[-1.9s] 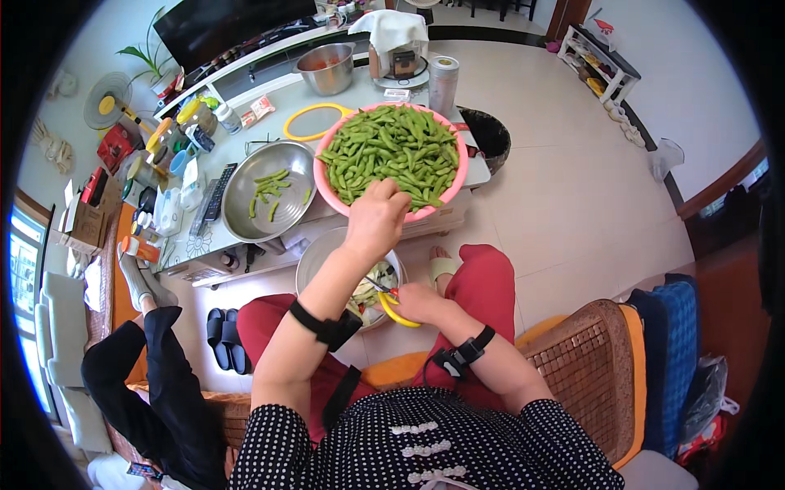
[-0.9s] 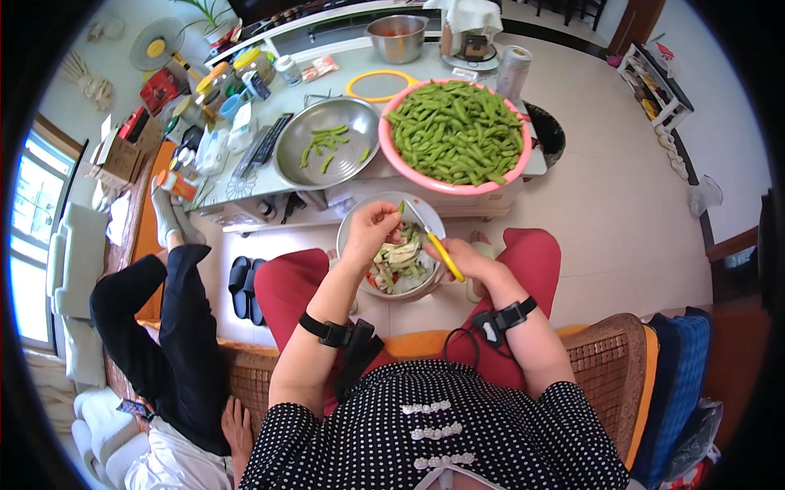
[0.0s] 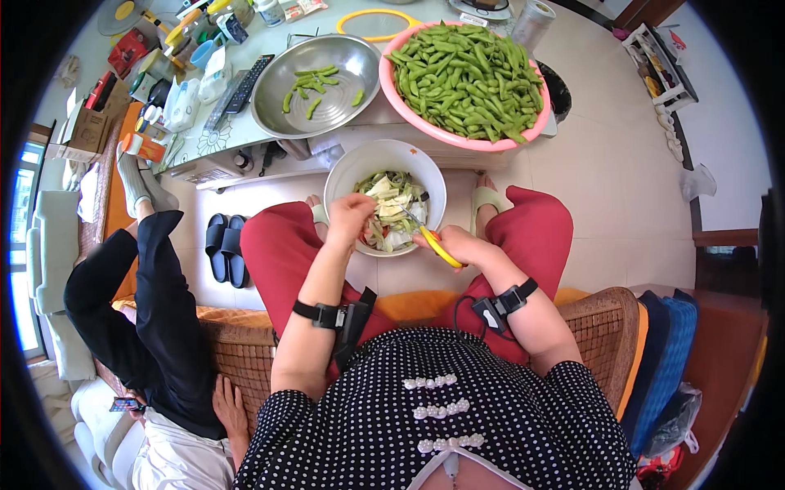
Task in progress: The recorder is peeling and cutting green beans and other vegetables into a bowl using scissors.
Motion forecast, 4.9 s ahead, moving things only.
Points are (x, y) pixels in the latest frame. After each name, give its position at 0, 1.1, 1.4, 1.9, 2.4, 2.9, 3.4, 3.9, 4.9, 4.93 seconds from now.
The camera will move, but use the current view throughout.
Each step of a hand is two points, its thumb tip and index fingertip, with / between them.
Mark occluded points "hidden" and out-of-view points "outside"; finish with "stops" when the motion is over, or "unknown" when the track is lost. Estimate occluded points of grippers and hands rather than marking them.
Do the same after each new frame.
yellow-handled scissors: (426, 234) (413, 233) (420, 213) (420, 212) (418, 214) (418, 211) (421, 206) (416, 215) (409, 227) (410, 227)
green bean pod: hidden hidden (405, 99) (402, 58) hidden hidden hidden hidden hidden hidden
green bean pod: hidden hidden hidden hidden hidden (422, 94) (379, 161) (383, 190) hidden hidden
left hand: (374, 202)/(376, 203) (429, 71)/(428, 70) (402, 114)/(406, 114) (417, 83)/(414, 76) (426, 78)/(426, 71) (409, 95)/(414, 90) (367, 162)/(373, 156) (369, 194)/(377, 188) (401, 84)/(398, 69) (416, 86)/(412, 73)
right hand: (415, 239)/(432, 250) (406, 243)/(434, 245) (412, 225)/(432, 233) (413, 222)/(435, 232) (410, 225)/(435, 234) (409, 223)/(433, 231) (418, 210)/(412, 231) (415, 219)/(409, 239) (403, 240)/(431, 246) (403, 240)/(431, 246)

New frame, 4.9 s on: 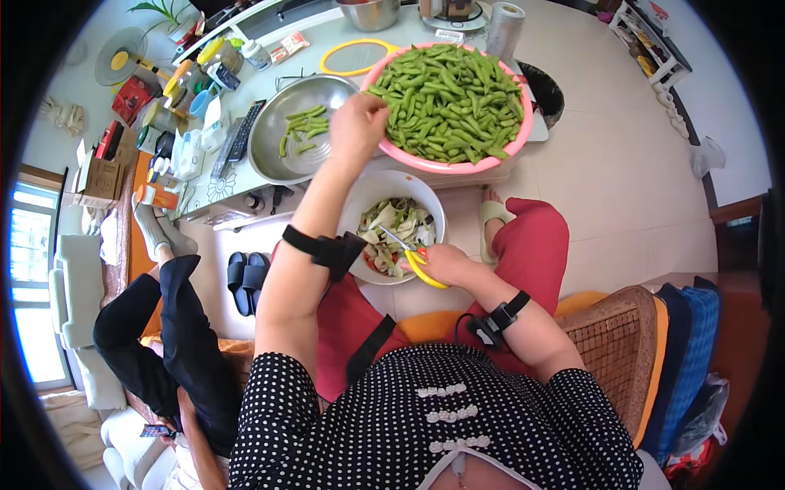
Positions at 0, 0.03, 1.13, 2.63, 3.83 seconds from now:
yellow-handled scissors: (410, 252) (411, 252) (407, 237) (408, 249) (404, 237)
left hand: (378, 117)/(374, 102) (393, 116)/(388, 103) (370, 207)/(365, 202) (401, 99)/(392, 91) (373, 233)/(376, 225)
right hand: (404, 266)/(434, 268) (404, 266)/(435, 268) (404, 241)/(398, 258) (400, 263)/(428, 264) (401, 245)/(420, 266)

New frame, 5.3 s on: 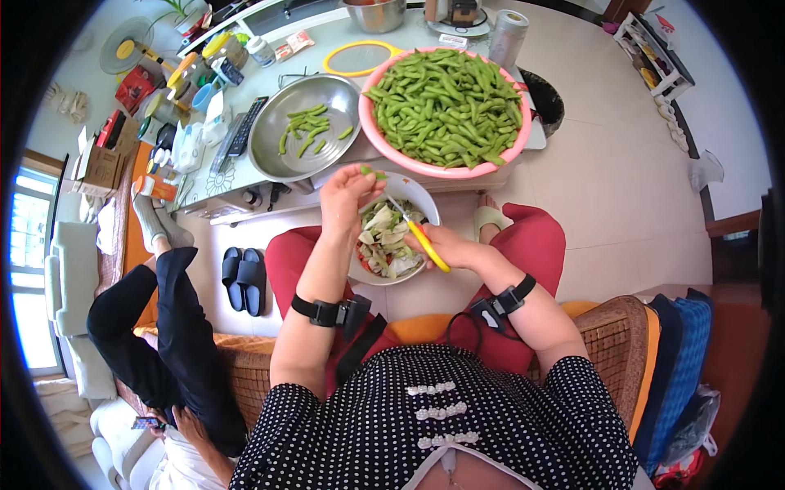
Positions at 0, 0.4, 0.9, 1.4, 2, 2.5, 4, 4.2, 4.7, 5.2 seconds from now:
yellow-handled scissors: (412, 227) (407, 226) (402, 232) (405, 239) (404, 236) (402, 221) (402, 240) (403, 237) (403, 240) (413, 250)
green bean pod: (373, 173) (360, 200) (370, 213) (315, 113) hidden hidden hidden hidden hidden hidden
green bean pod: hidden hidden hidden hidden hidden (368, 200) (369, 221) (370, 220) (372, 222) (342, 203)
left hand: (371, 177)/(369, 168) (359, 203)/(356, 199) (375, 215)/(372, 212) (322, 115)/(313, 103) (374, 121)/(372, 109) (369, 208)/(372, 201) (379, 221)/(379, 217) (381, 220)/(382, 217) (381, 219)/(384, 222) (350, 204)/(349, 201)
right hand: (402, 241)/(417, 251) (403, 232)/(405, 255) (396, 236)/(411, 262) (395, 252)/(432, 263) (397, 250)/(427, 251) (400, 229)/(401, 250) (395, 248)/(400, 262) (397, 246)/(403, 260) (395, 248)/(401, 257) (404, 262)/(439, 269)

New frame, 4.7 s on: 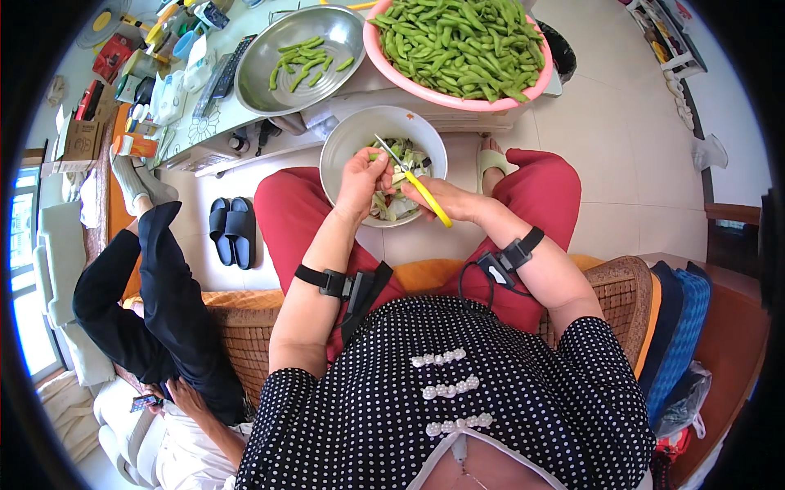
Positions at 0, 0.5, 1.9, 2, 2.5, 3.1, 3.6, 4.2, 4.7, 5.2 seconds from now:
yellow-handled scissors: (410, 176) (419, 188) (409, 179) (411, 171) (408, 162) (410, 152) (408, 186) (409, 183) (408, 175) (409, 184)
green bean pod: (374, 157) (340, 136) hidden hidden hidden hidden hidden hidden hidden hidden
green bean pod: hidden hidden (383, 46) (374, 66) (388, 166) (390, 162) (381, 168) hidden hidden hidden
left hand: (384, 154)/(387, 157) (350, 137)/(349, 134) (366, 38)/(365, 37) (357, 59)/(359, 59) (389, 175)/(387, 173) (387, 177)/(382, 172) (383, 171)/(379, 166) (297, 75)/(287, 66) (367, 146)/(368, 146) (380, 166)/(380, 167)
right hand: (402, 184)/(405, 195) (409, 201)/(445, 210) (402, 194)/(430, 194) (404, 187)/(429, 190) (396, 181)/(394, 164) (396, 168)/(398, 167) (402, 193)/(421, 220) (400, 197)/(438, 212) (403, 180)/(406, 201) (400, 192)/(431, 215)

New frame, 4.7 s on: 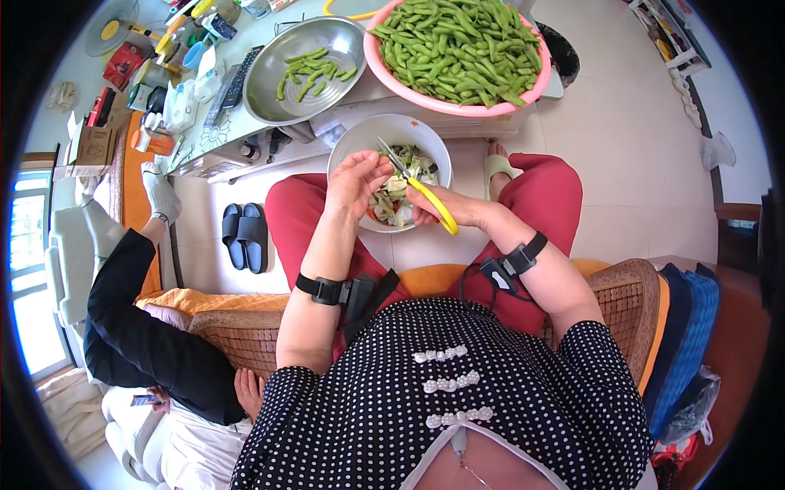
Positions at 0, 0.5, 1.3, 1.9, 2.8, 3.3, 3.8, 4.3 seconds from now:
yellow-handled scissors: (413, 183) (414, 191) (418, 192) (420, 166) (424, 196) (425, 190) (423, 188) (419, 176)
green bean pod: hidden hidden hidden (379, 94) (381, 171) hidden hidden hidden
left hand: (373, 155)/(375, 155) (387, 174)/(388, 175) (435, 68)/(434, 60) (367, 103)/(362, 99) (367, 158)/(360, 153) (466, 90)/(469, 80) (457, 93)/(460, 79) (362, 135)/(359, 131)
right hand: (408, 187)/(412, 208) (406, 199)/(437, 221) (414, 211)/(443, 207) (410, 177)/(423, 198) (417, 208)/(451, 214) (421, 207)/(447, 202) (427, 206)/(447, 200) (413, 186)/(422, 208)

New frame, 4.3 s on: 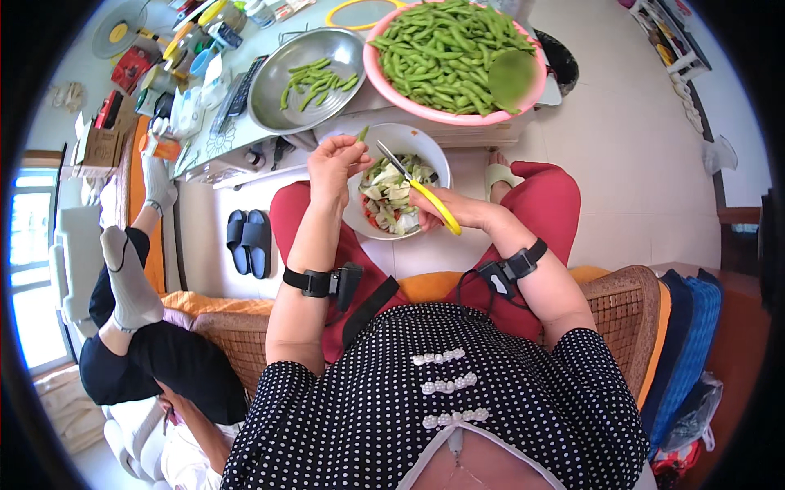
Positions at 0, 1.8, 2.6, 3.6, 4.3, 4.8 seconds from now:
yellow-handled scissors: (415, 184) (418, 201) (414, 182) (418, 194) (415, 201) (408, 194)
green bean pod: hidden hidden (372, 132) (383, 171) (368, 164) hidden
left hand: (360, 144)/(356, 140) (386, 81)/(387, 74) (366, 133)/(370, 129) (375, 174)/(375, 169) (361, 164)/(358, 158) (422, 90)/(427, 77)
right hand: (408, 193)/(418, 215) (415, 214)/(440, 211) (407, 193)/(420, 216) (415, 197)/(418, 227) (405, 207)/(425, 230) (399, 205)/(423, 225)

